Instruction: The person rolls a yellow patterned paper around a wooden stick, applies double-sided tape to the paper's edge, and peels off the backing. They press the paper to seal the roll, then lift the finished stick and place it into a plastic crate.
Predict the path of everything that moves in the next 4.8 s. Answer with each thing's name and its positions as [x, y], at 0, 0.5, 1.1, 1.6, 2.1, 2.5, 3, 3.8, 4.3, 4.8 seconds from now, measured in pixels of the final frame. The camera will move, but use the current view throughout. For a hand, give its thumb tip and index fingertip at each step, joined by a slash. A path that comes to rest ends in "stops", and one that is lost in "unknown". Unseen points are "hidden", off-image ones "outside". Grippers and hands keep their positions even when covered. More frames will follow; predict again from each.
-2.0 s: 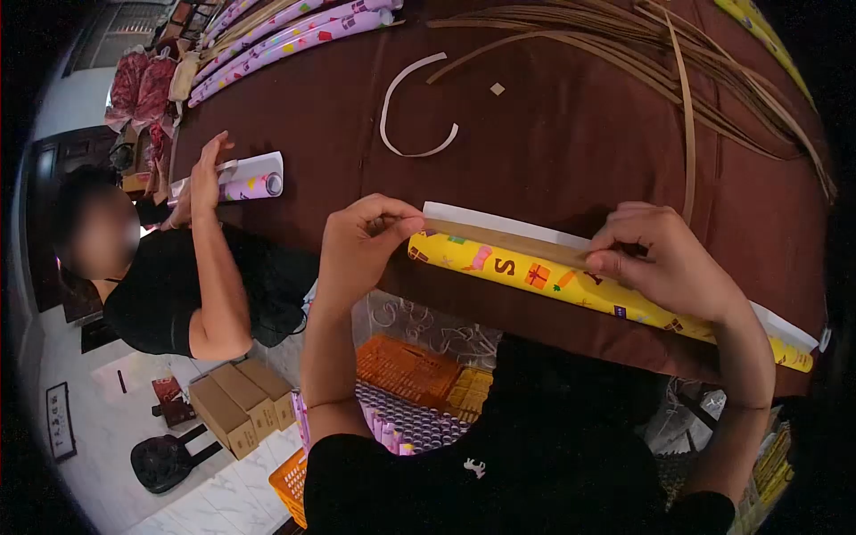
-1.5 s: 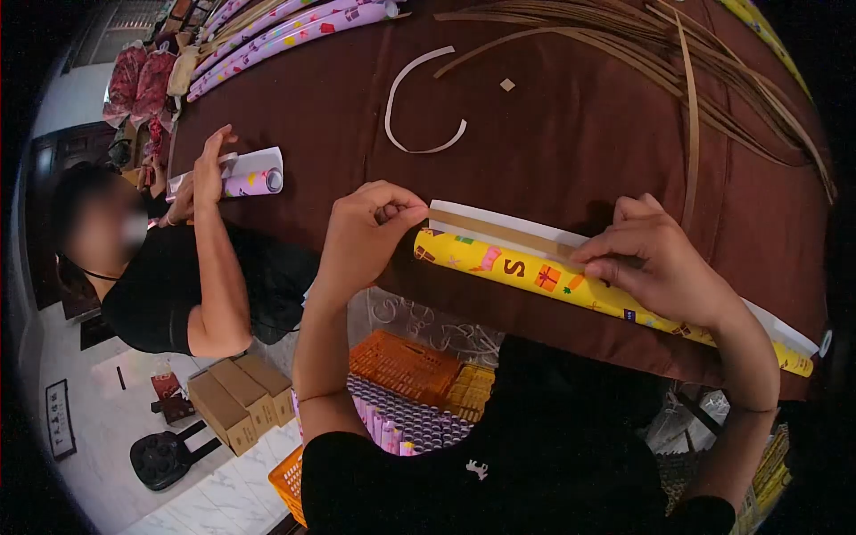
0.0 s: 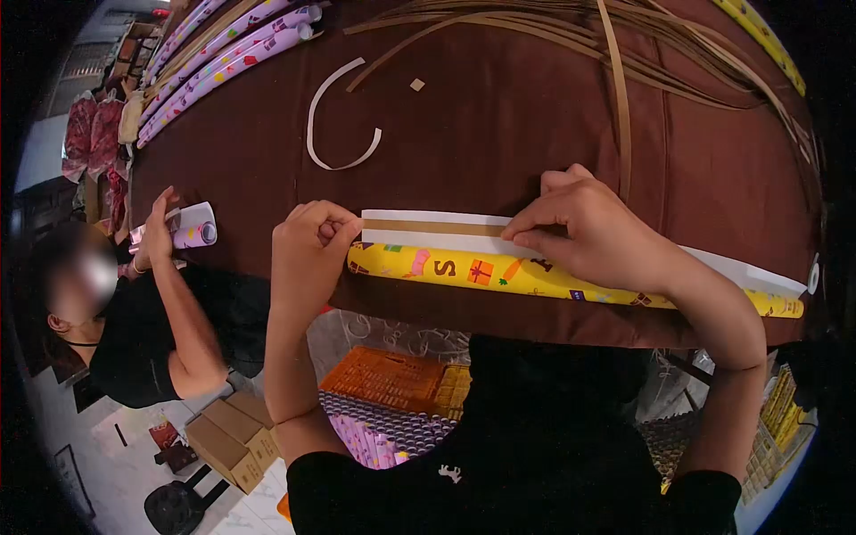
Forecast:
yellow patterned paper roll: [562, 280] [562, 280] [562, 280] [722, 271] [600, 283] [644, 288] [643, 283] [637, 284] [635, 286] [651, 276]
thin flat brown stick: [498, 230] [498, 233] [557, 96] [602, 103] [625, 252] [670, 271] [679, 268] [676, 262] [644, 257] [695, 265]
left hand: [353, 221]/[349, 221] [356, 223]/[347, 223] [579, 162]/[577, 135] [553, 241]/[543, 209] [508, 276]/[498, 239] [496, 275]/[495, 238] [488, 270]/[492, 236] [494, 268]/[491, 232] [520, 294]/[523, 248] [511, 282]/[498, 238]
right hand: [525, 245]/[515, 237] [527, 245]/[517, 242] [461, 217]/[458, 196] [499, 251]/[501, 218] [748, 285]/[750, 279] [812, 319]/[812, 327] [781, 292]/[781, 297] [773, 282]/[771, 284] [771, 280]/[777, 289] [782, 288]/[792, 297]

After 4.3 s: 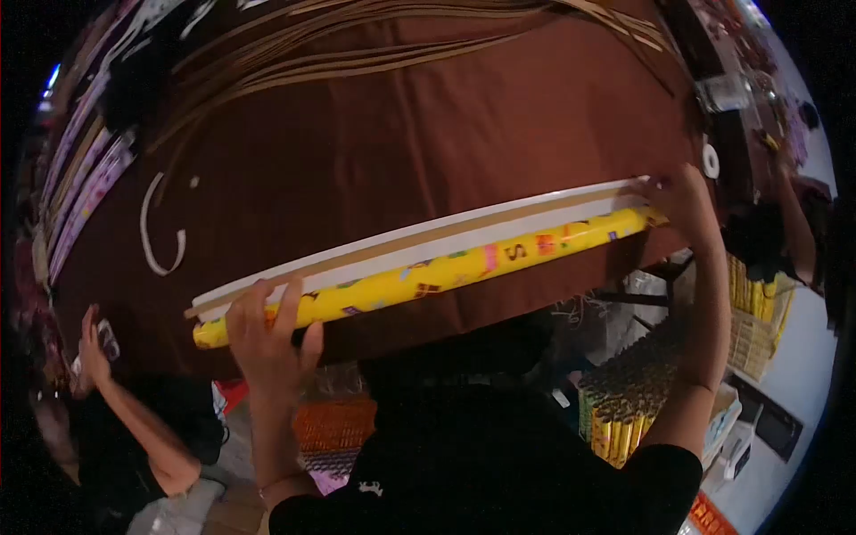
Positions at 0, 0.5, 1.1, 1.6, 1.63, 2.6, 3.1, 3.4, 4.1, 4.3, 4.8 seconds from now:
yellow patterned paper roll: [435, 267] [479, 246] [486, 245] [486, 247] [487, 248] [473, 247] [473, 247] [479, 249] [527, 249] [522, 252] [484, 263]
thin flat brown stick: [428, 237] [521, 218] [541, 220] [543, 225] [543, 226] [530, 224] [533, 223] [525, 223] [535, 220] [531, 223] [492, 234]
left hand: [313, 320]/[293, 282] [301, 313]/[282, 280] [301, 306]/[291, 272] [297, 307]/[293, 271] [297, 306]/[292, 271] [291, 302]/[280, 276] [285, 302]/[280, 267] [286, 310]/[275, 276] [288, 304]/[274, 271] [283, 307]/[269, 272] [288, 318]/[277, 293]
right hand: [638, 185]/[652, 190] [660, 186]/[680, 188] [682, 181]/[685, 182] [694, 185]/[692, 181] [694, 185]/[692, 181] [681, 183]/[686, 184] [683, 178]/[703, 173] [686, 183]/[700, 175] [660, 210]/[662, 196] [674, 205]/[672, 194] [694, 179]/[696, 173]

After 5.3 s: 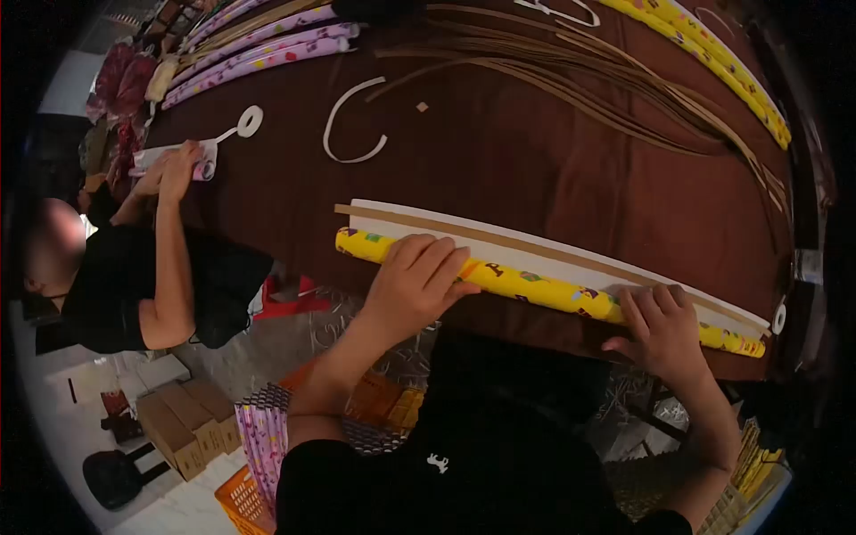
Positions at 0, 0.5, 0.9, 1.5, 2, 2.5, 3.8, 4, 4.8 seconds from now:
yellow patterned paper roll: [546, 284] [561, 280] [572, 283] [565, 298] [547, 311] [535, 308] stops
thin flat brown stick: [548, 253] [548, 253] [588, 254] [344, 239] [324, 272] [332, 267] [328, 260] stops
left hand: [472, 286]/[464, 249] [530, 302]/[543, 259] [524, 296]/[539, 261] [518, 303]/[522, 283] [474, 305]/[503, 270] stops
right hand: [609, 338]/[625, 290] [617, 301]/[622, 278] [626, 271]/[629, 241] [621, 324]/[619, 304] [618, 342]/[610, 314] [520, 316]/[487, 332] [488, 314]/[479, 315] [499, 319]/[484, 326] [513, 322]/[487, 340]

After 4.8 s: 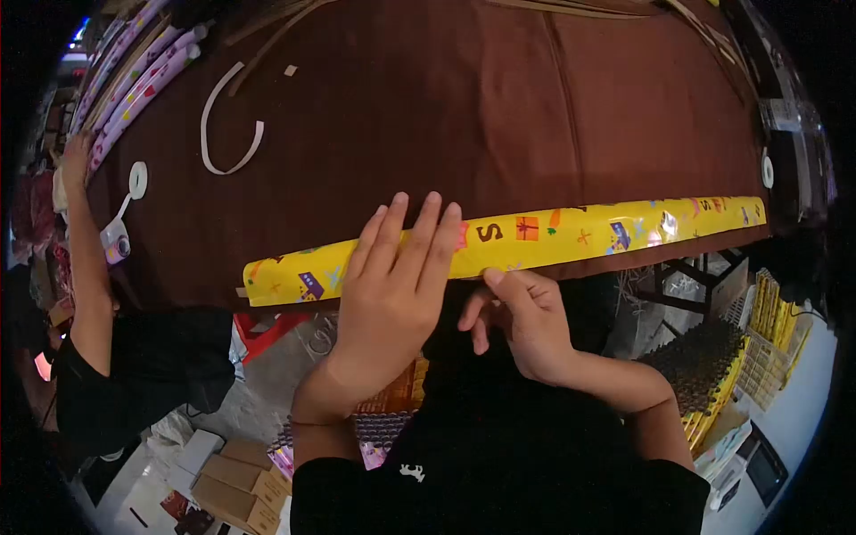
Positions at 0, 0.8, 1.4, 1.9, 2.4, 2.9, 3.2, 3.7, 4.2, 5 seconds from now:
yellow patterned paper roll: [506, 242] [624, 226] [643, 222] [644, 220] [650, 219] [659, 223] [668, 223] stops
thin flat brown stick: [241, 292] hidden hidden hidden hidden hidden hidden [774, 218] stops
left hand: [435, 262]/[450, 209] [399, 256]/[420, 216] [615, 235]/[636, 191] [620, 237]/[634, 194] [623, 238]/[633, 191] [598, 233]/[619, 197] [611, 229]/[625, 199] stops
right hand: [492, 270]/[469, 303] [676, 250]/[678, 215] [678, 241]/[681, 208] [641, 240]/[615, 250] [669, 302]/[625, 248] [705, 252]/[687, 251] [715, 233]/[700, 236] [713, 234]/[697, 233] [729, 237]/[710, 232] [714, 232]/[711, 223]

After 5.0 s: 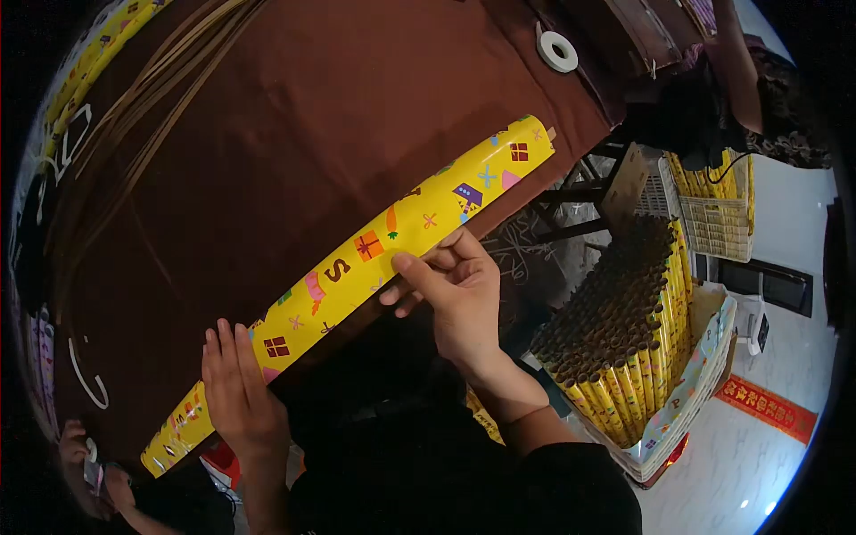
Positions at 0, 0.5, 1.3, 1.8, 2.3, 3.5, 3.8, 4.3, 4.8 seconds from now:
yellow patterned paper roll: [305, 313] [304, 311] [248, 355] [241, 358] [261, 338] [308, 303] [307, 300] [302, 294] [296, 306]
thin flat brown stick: [551, 132] [554, 132] [520, 142] [486, 153] [515, 146] [545, 144] [545, 143] [538, 139] [536, 138]
left hand: [243, 363]/[236, 326] [245, 361]/[235, 326] [238, 378]/[221, 334] [230, 381]/[215, 334] [238, 361]/[192, 321] [243, 360]/[195, 318] [240, 361]/[191, 319] [237, 356]/[190, 316] [240, 355]/[187, 309]
right hand: [402, 260]/[408, 238] [430, 284]/[412, 244] [293, 360]/[248, 346] [279, 367]/[243, 351] [283, 382]/[247, 352] [556, 152]/[549, 157] [551, 161]/[552, 154] [538, 157]/[535, 156] [533, 139]/[524, 148]

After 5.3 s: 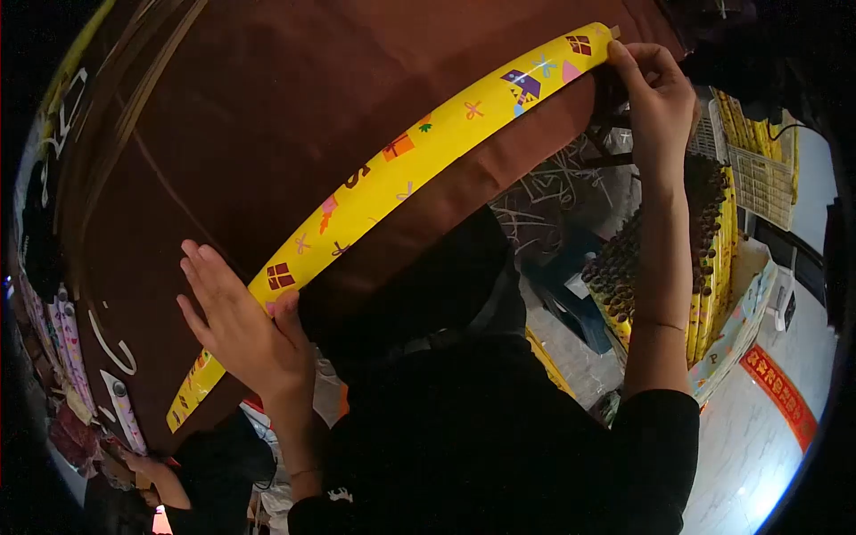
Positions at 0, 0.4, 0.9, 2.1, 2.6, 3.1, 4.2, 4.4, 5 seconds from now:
yellow patterned paper roll: [345, 214] [348, 210] [316, 239] [357, 202] [362, 197] [325, 221] [323, 224] [315, 232] [320, 226]
thin flat brown stick: [615, 31] [632, 33] [633, 34] [644, 30] hidden hidden [620, 16] [613, 13] [620, 14]
right hand: [612, 47]/[613, 49] [623, 53]/[646, 46] [370, 311]/[282, 281] [524, 153]/[566, 21] [542, 66]/[600, 3] [549, 80]/outside [377, 318]/[320, 214] [429, 247]/[454, 97] [391, 304]/[368, 200]

